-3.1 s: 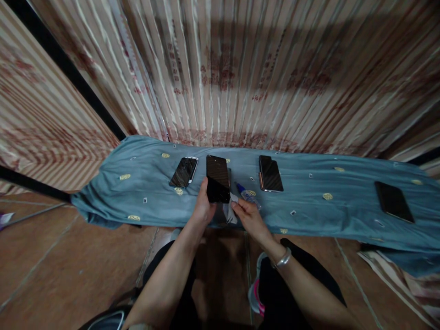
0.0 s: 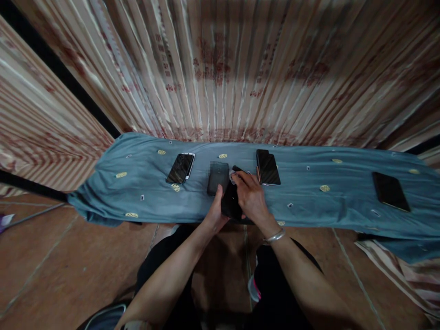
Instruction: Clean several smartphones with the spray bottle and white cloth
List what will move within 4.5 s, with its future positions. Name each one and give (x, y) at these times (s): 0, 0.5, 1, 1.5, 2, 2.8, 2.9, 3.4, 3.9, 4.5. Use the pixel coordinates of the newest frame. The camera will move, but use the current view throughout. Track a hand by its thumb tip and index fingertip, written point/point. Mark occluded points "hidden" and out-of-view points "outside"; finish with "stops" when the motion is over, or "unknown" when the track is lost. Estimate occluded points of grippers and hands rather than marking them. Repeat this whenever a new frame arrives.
black smartphone: (232, 197) (223, 180) (217, 179) (229, 188) (239, 201) (232, 192) (231, 191) (227, 187) (225, 185) (232, 192)
white cloth: (233, 177) (214, 196) (218, 196) (232, 184) (243, 174) (239, 177) (238, 178) (227, 189) (219, 204) (237, 185)
left hand: (222, 186)/(240, 189) (208, 177)/(227, 185) (205, 178)/(224, 180) (219, 182)/(232, 181) (235, 190)/(249, 204) (223, 187)/(238, 191) (223, 186)/(236, 189) (220, 183)/(230, 185) (212, 180)/(231, 186) (217, 182)/(238, 189)
right hand: (239, 184)/(229, 173) (222, 206)/(210, 195) (227, 205)/(215, 196) (237, 192)/(227, 183) (249, 183)/(240, 172) (245, 185)/(236, 176) (243, 186)/(234, 177) (234, 198)/(223, 188) (229, 216)/(215, 204) (244, 194)/(233, 184)

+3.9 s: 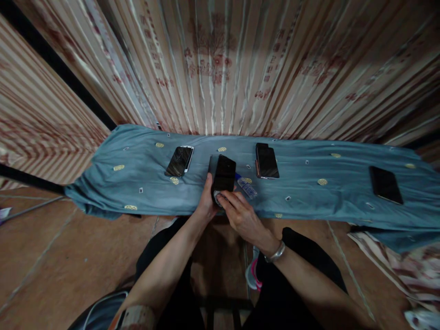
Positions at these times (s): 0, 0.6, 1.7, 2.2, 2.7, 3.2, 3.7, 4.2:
black smartphone: (224, 178) (231, 184) (230, 184) (218, 177) (212, 178) (211, 176) (219, 181) (230, 188)
white cloth: (217, 196) (236, 178) (224, 175) (210, 190) (207, 196) (216, 200) (227, 184) (245, 171)
left hand: (211, 173)/(230, 179) (215, 175)/(236, 182) (212, 176)/(232, 178) (204, 173)/(223, 176) (194, 172)/(222, 172) (193, 170)/(214, 173) (201, 171)/(222, 178) (212, 176)/(233, 185)
right hand: (227, 208)/(214, 196) (243, 186)/(232, 177) (230, 183)/(220, 175) (217, 197)/(205, 190) (216, 204)/(203, 197) (226, 206)/(213, 201) (236, 190)/(225, 184) (251, 175)/(241, 168)

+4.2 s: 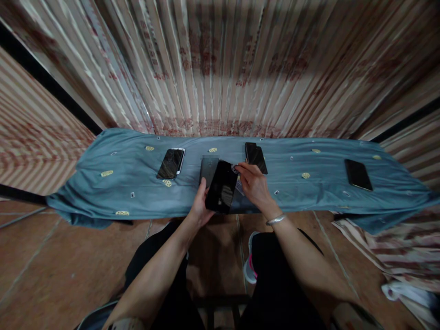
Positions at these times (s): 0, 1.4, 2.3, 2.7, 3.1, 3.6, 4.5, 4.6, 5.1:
black smartphone: (222, 187) (201, 177) (220, 190) (224, 184) (219, 178) (212, 187) (211, 190) (212, 191) (222, 185)
white cloth: (235, 170) (196, 202) (239, 184) (239, 183) (232, 174) (207, 171) (207, 176) (210, 174) (228, 163)
left hand: (205, 176)/(225, 183) (183, 169)/(204, 175) (208, 177)/(223, 187) (229, 202)/(212, 173) (226, 192)/(211, 173) (213, 180)/(213, 176) (213, 183)/(210, 180) (215, 185)/(211, 180) (223, 189)/(218, 182)
right hand: (241, 173)/(231, 167) (206, 209)/(193, 205) (232, 172)/(235, 173) (233, 169)/(240, 173) (229, 163)/(228, 167) (216, 179)/(205, 169) (215, 183)/(204, 173) (218, 180)/(206, 171) (230, 166)/(224, 160)

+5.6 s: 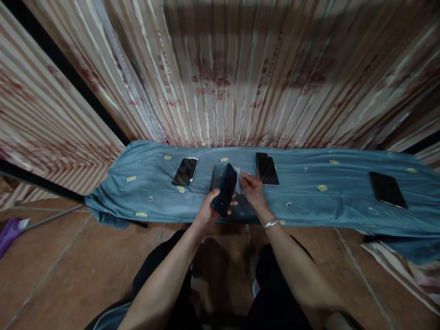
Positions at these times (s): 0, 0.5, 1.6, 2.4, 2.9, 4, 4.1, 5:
white cloth: (239, 181) (236, 181) (227, 178) (225, 175) (229, 172) (234, 179) (234, 180) (228, 183)
left hand: (220, 188)/(229, 189) (220, 186)/(228, 189) (226, 192)/(224, 189) (227, 201)/(220, 190) (229, 200)/(224, 191) (222, 194)/(222, 188) (219, 193)/(222, 188) (219, 190)/(219, 185)
right hand: (238, 177)/(234, 173) (238, 181)/(232, 173) (234, 189)/(224, 174) (233, 186)/(225, 170) (233, 184)/(230, 167) (232, 182)/(228, 177) unknown

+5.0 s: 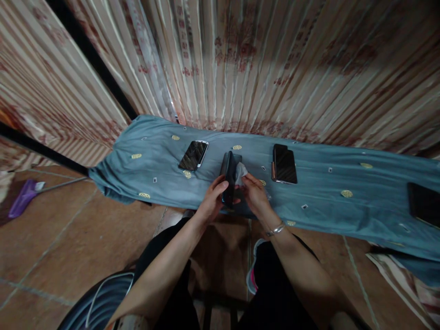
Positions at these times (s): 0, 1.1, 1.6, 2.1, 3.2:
black smartphone: (230, 179) (228, 180) (237, 188) (229, 184) (230, 184)
white cloth: (240, 174) (235, 181) (240, 172) (230, 176) (232, 177)
left hand: (230, 182)/(229, 175) (230, 183)/(229, 171) (240, 193)/(236, 177) (233, 184)/(234, 174) (234, 186)/(235, 174)
right hand: (240, 177)/(237, 173) (237, 188)/(227, 179) (242, 180)/(235, 168) (237, 186)/(225, 175) (238, 186)/(228, 177)

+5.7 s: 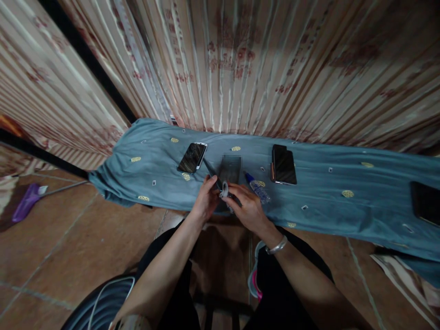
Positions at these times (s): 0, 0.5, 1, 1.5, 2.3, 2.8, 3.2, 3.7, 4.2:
black smartphone: (214, 175) (211, 175) (220, 176) (238, 188) (244, 198) (243, 196) (242, 193) (237, 188) (231, 187)
white cloth: (225, 192) (229, 192) (226, 186) (241, 175) (245, 170) (243, 172) (241, 173) (241, 175) (231, 177)
left hand: (218, 176)/(217, 180) (212, 173)/(212, 175) (222, 177)/(225, 182) (243, 197)/(242, 182) (250, 207)/(243, 185) (247, 204)/(241, 183) (247, 204)/(240, 179) (241, 198)/(232, 175) (239, 195)/(239, 181)
right hand: (225, 198)/(220, 191) (230, 195)/(225, 193) (231, 194)/(221, 185) (243, 182)/(235, 171) (249, 178)/(242, 165) (246, 177)/(239, 170) (244, 177)/(238, 173) (239, 180)/(233, 174) (236, 187)/(227, 179)

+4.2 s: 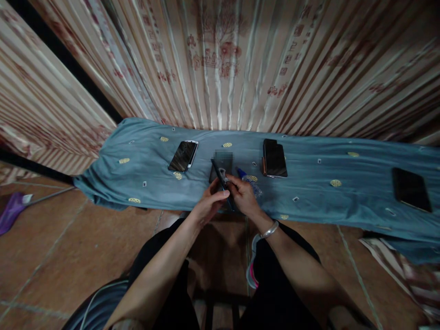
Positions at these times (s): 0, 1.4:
black smartphone: (222, 183) (233, 192)
white cloth: (223, 174) (231, 170)
left hand: (230, 192)/(230, 177) (239, 198)/(237, 184)
right hand: (228, 184)/(218, 176) (235, 176)/(227, 167)

